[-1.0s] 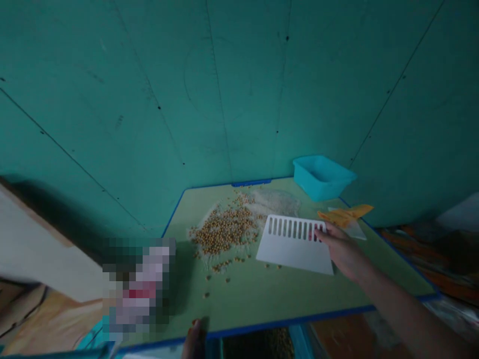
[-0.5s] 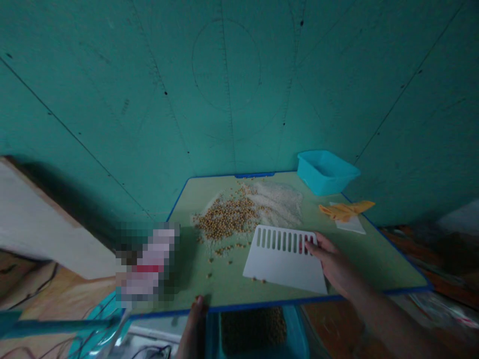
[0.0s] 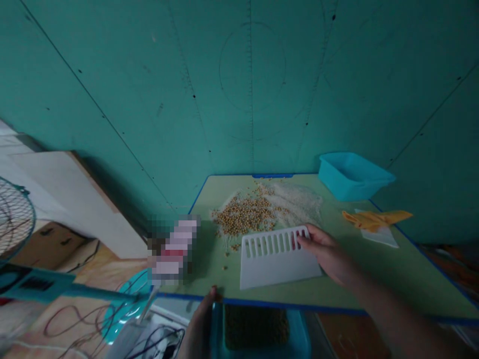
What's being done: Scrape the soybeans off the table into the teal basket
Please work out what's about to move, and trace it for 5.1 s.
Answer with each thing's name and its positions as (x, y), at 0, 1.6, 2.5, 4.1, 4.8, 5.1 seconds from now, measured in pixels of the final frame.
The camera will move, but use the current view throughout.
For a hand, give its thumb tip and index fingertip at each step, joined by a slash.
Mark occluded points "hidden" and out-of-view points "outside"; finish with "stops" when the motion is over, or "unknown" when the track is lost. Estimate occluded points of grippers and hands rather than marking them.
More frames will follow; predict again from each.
white slotted plastic scraper: (278, 257) (259, 261) (263, 268) (293, 222) stops
teal basket with soybeans: (258, 332) hidden (268, 340) (274, 351) stops
right hand: (296, 238)/(295, 238) (272, 244)/(273, 241) (276, 260)/(276, 253) (307, 208)/(310, 209) stops

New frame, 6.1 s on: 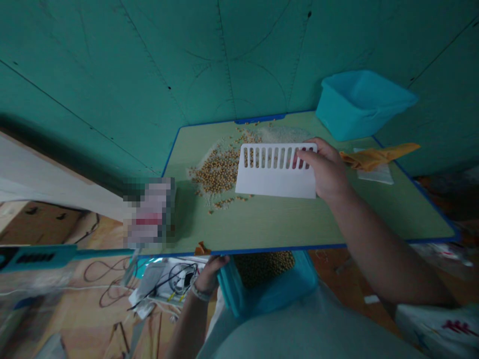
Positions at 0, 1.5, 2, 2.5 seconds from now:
white slotted plastic scraper: (276, 171) (265, 187) (263, 193) (256, 212)
loose soybeans: (219, 172) (223, 171) (225, 170) (231, 168)
right hand: (297, 152)/(301, 151) (281, 166)/(283, 165) (277, 171)/(279, 172) (268, 187)/(269, 185)

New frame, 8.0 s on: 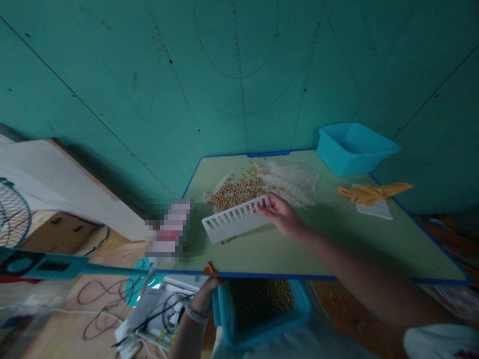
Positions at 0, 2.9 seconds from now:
white slotted plastic scraper: (237, 219) (222, 233)
right hand: (258, 209)/(258, 207) (245, 219)/(246, 219)

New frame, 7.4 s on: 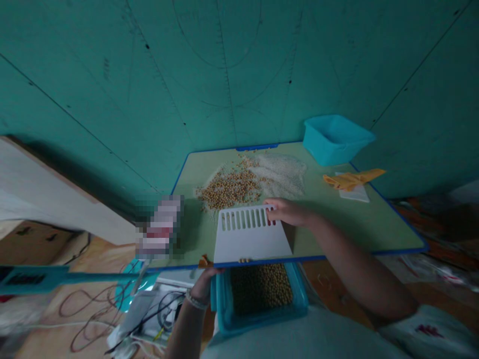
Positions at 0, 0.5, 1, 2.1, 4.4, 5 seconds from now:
white slotted plastic scraper: (251, 234) (254, 241) (256, 196) (250, 220) (253, 212) (248, 224)
loose soybeans: (231, 188) (230, 188) (215, 189) (229, 186) stops
right hand: (268, 219)/(268, 218) (268, 222)/(268, 221) (274, 193)/(276, 183) (265, 206)/(262, 198) (267, 202)/(267, 196) (265, 210)/(262, 204)

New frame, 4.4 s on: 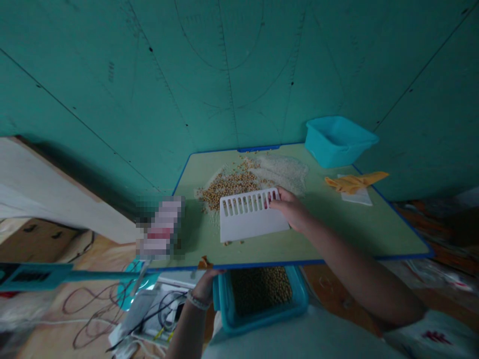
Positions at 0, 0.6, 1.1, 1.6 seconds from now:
white slotted plastic scraper: (253, 214) (248, 226) (246, 230) (247, 240)
right hand: (268, 204)/(267, 198) (265, 212)/(262, 206) (266, 215)/(264, 210) (265, 221)/(263, 215)

